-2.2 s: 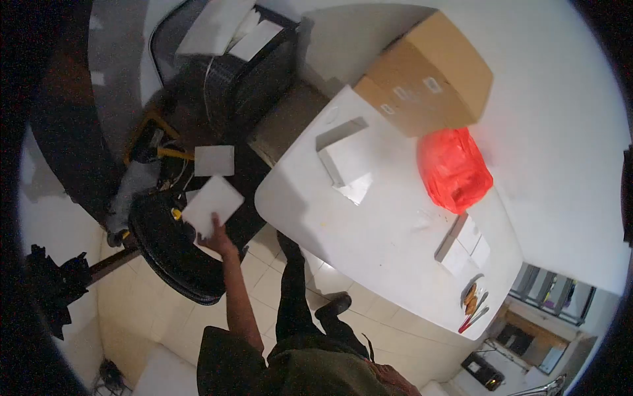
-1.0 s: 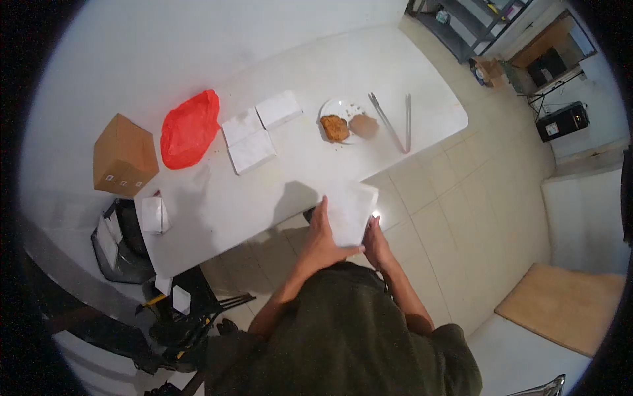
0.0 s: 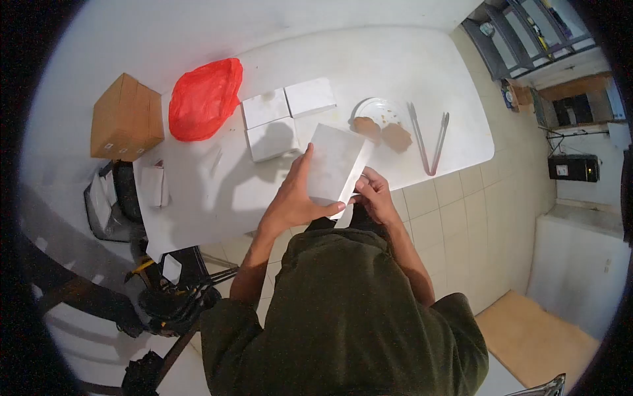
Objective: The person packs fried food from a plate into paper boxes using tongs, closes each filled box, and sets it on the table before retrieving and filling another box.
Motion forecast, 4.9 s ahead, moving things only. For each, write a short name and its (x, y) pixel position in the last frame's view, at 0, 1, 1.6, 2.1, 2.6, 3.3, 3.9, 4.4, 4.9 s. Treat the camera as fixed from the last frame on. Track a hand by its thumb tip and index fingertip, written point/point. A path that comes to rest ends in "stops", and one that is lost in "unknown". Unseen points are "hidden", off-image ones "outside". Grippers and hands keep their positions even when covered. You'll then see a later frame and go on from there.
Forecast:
white paper food box: (338, 165) (315, 160) (312, 161) (304, 170) (323, 167) (332, 167) (334, 157) (326, 157) (323, 149)
left hand: (340, 207)/(309, 146) (254, 176)/(280, 160) (257, 181)/(279, 159) (246, 185)/(268, 165) (316, 193)/(301, 183) (313, 183)/(310, 180) (317, 167)/(316, 168) (298, 156)/(298, 158) (313, 175)/(296, 175)
right hand: (359, 181)/(351, 167) (361, 175)/(353, 162) (366, 175)/(358, 162) (359, 179)/(352, 178) (338, 196)/(342, 199) (356, 198)/(366, 201) (348, 199)/(356, 194) (373, 181)/(380, 186) (419, 159)/(444, 155)

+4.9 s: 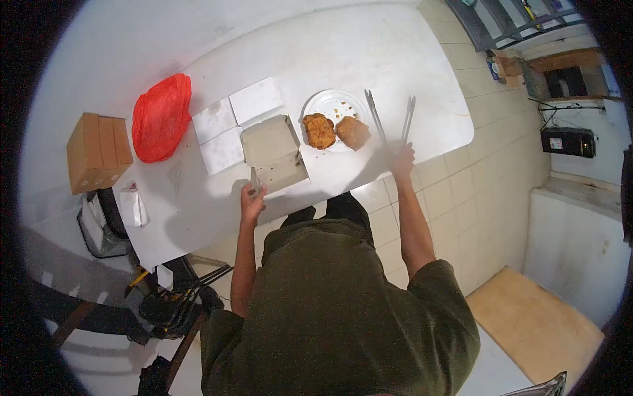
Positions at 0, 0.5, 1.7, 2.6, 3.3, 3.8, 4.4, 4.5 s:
metal tongs with red handle: (392, 127) (403, 131) (367, 155) (326, 194) (292, 204) (307, 193) (299, 193) (288, 195)
fried chicken piece: (352, 132) (352, 132) (346, 128) (299, 164) (278, 176) stops
left hand: (264, 185)/(251, 185) (271, 192)/(264, 189) (267, 191)/(263, 188) (281, 196)/(268, 182) stops
right hand: (381, 152)/(411, 145) (407, 155)/(409, 159) (387, 169)/(387, 181) (351, 207)/(350, 210) (312, 217)/(318, 224) (327, 213)/(337, 222) (313, 210)/(329, 212) (307, 213)/(324, 214)

